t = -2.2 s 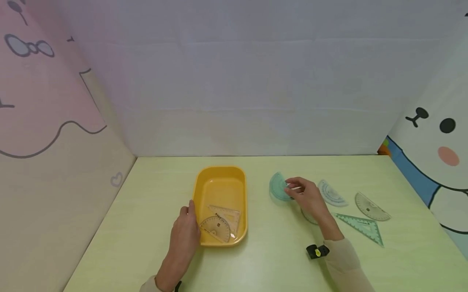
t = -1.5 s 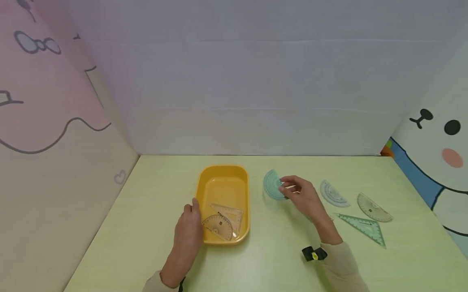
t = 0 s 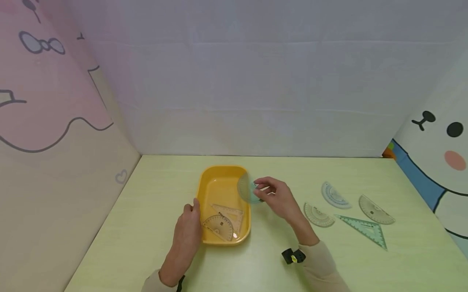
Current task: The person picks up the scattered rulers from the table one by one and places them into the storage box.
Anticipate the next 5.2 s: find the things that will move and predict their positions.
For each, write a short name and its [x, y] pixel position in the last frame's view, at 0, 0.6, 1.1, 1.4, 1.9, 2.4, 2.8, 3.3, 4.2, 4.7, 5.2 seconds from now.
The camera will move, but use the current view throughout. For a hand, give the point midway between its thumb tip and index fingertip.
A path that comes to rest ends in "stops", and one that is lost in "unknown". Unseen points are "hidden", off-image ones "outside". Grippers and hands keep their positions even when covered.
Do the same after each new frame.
teal protractor: [247, 189] [238, 190] [230, 192] [226, 194] [220, 197] [219, 205] [217, 207] [215, 208] [215, 211] stops
right hand: [254, 188] [242, 190] [234, 191] [230, 193] [225, 195] [222, 201] [220, 202] [220, 205] [220, 205] [218, 205] [224, 203]

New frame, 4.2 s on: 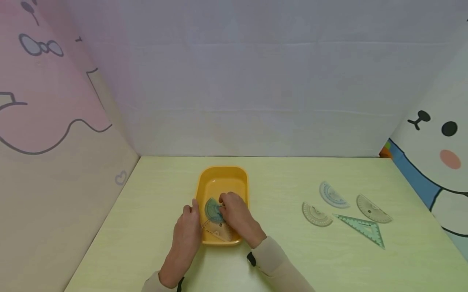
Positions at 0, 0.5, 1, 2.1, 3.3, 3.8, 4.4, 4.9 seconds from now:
right hand: [219, 205] [217, 205] [222, 203] [240, 202] [266, 201] [278, 204] [287, 208] [296, 210]

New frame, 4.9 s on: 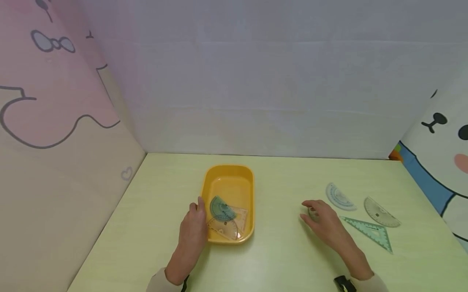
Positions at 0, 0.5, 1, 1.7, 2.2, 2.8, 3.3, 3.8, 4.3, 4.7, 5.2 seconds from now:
clear protractor: [314, 214] [314, 214] [318, 219] [317, 222] [318, 221] [318, 219] [317, 219] [318, 224] [317, 225] [315, 223] [310, 222]
right hand: [301, 211] [311, 211] [317, 215] [318, 216] [319, 217] [320, 217] [319, 215] [322, 214] [321, 214] [320, 211] [315, 206]

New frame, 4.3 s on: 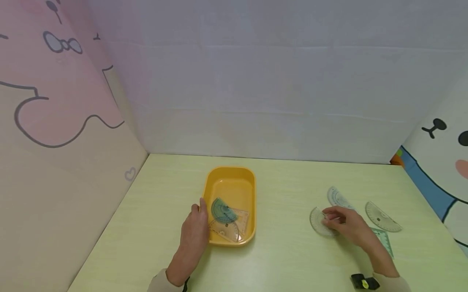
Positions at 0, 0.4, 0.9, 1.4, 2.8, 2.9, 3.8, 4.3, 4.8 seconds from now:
clear protractor: [320, 221] [318, 218] [313, 215] [306, 209] [289, 201] [289, 200] [278, 194] [273, 190] [262, 187]
right hand: [322, 217] [321, 214] [316, 209] [309, 204] [292, 197] [291, 195] [281, 189] [275, 187] [263, 184]

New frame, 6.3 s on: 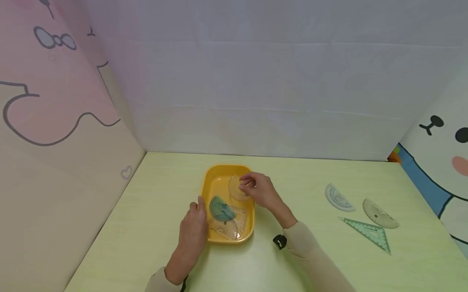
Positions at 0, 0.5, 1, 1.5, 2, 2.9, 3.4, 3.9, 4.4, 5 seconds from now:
clear protractor: [238, 188] [234, 190] [230, 192] [231, 195] stops
right hand: [239, 184] [233, 186] [229, 187] [231, 188] [233, 190] [229, 184] [233, 183] [239, 182] [246, 182] [256, 184]

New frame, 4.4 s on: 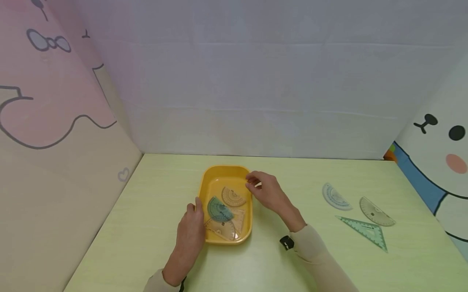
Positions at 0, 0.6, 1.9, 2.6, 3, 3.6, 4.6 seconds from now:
right hand: [244, 184] [254, 185] [278, 190] [292, 191] [298, 190] [307, 190] [326, 190]

